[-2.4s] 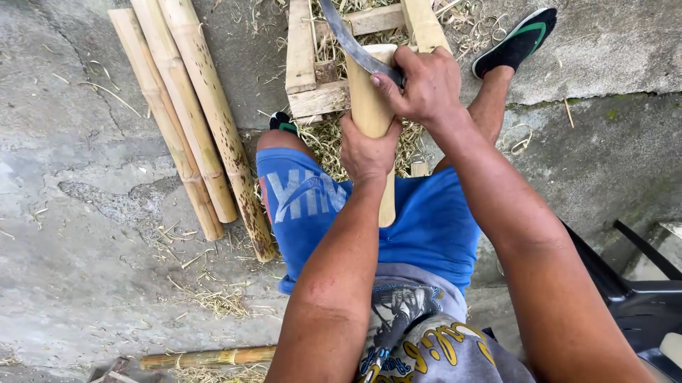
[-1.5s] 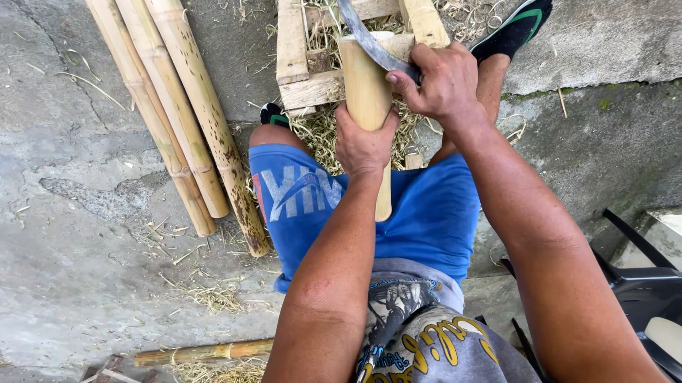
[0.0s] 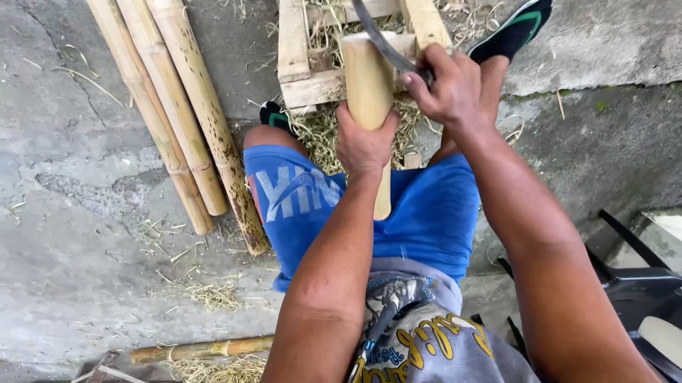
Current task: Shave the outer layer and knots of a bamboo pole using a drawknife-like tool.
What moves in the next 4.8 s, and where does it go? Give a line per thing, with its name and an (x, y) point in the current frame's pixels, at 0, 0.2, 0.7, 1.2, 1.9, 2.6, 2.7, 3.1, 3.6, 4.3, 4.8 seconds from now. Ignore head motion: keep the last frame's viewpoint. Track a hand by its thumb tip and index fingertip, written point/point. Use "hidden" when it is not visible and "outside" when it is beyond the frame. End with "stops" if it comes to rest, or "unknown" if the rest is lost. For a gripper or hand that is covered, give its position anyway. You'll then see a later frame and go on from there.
curved sickle knife: (390, 51) (378, 48) (402, 44) (380, 49) (362, 51) (401, 41) (438, 43) (349, 49) (356, 59) (364, 68) (368, 68)
right hand: (409, 78)/(426, 73) (383, 69)/(409, 59) (414, 70)/(438, 69) (392, 67)/(415, 57) (373, 77)/(409, 55) (401, 60)/(447, 45) (431, 63)/(475, 56) (352, 63)/(396, 45) (367, 79)/(411, 62) (379, 89)/(423, 70) (382, 93)/(424, 73)

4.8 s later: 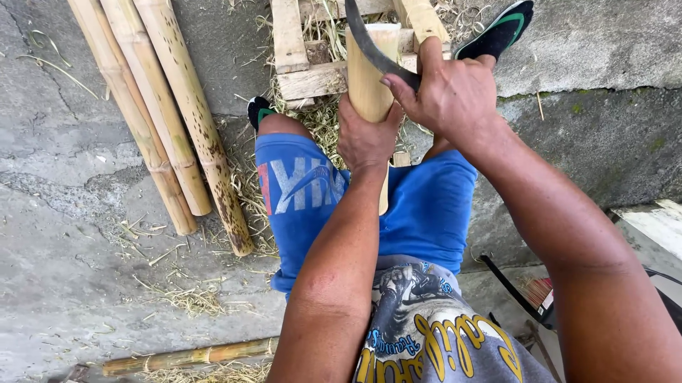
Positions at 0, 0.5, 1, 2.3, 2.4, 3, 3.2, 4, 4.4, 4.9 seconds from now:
curved sickle knife: (375, 55) (376, 57) (375, 49) (457, 51) (453, 43) (427, 43) (397, 50) (372, 49) stops
right hand: (389, 81)/(432, 61) (391, 80)/(435, 64) (392, 76)/(440, 62) (454, 75)/(494, 49) (454, 80)/(490, 44) (428, 71)/(449, 50) (402, 76)/(426, 60) (381, 76)/(405, 63) (378, 68)/(408, 56) (378, 63)/(406, 46)

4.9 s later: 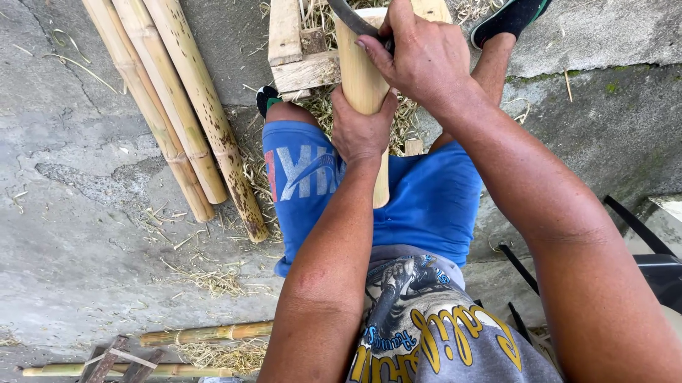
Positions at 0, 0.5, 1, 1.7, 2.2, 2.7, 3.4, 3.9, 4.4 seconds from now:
short pale bamboo section: (369, 105) (368, 107) (372, 103) (380, 105) (383, 98) stops
curved sickle knife: (356, 22) (362, 31) (378, 26) (502, 11) (513, 6) outside (420, 18) (418, 16) outside
left hand: (397, 94)/(346, 85) (396, 95)/(345, 85) (398, 94)/(347, 85) (410, 88)/(357, 50) outside outside (352, 16)/(344, 30) (345, 17)/(336, 24) unknown
right hand: (363, 42)/(392, 22) (378, 54)/(412, 37) (388, 54)/(422, 37) (492, 41)/(515, 34) (540, 49)/(534, 56) outside/(454, 17) (439, 31)/(455, 51) (437, 28)/(445, 46) outside

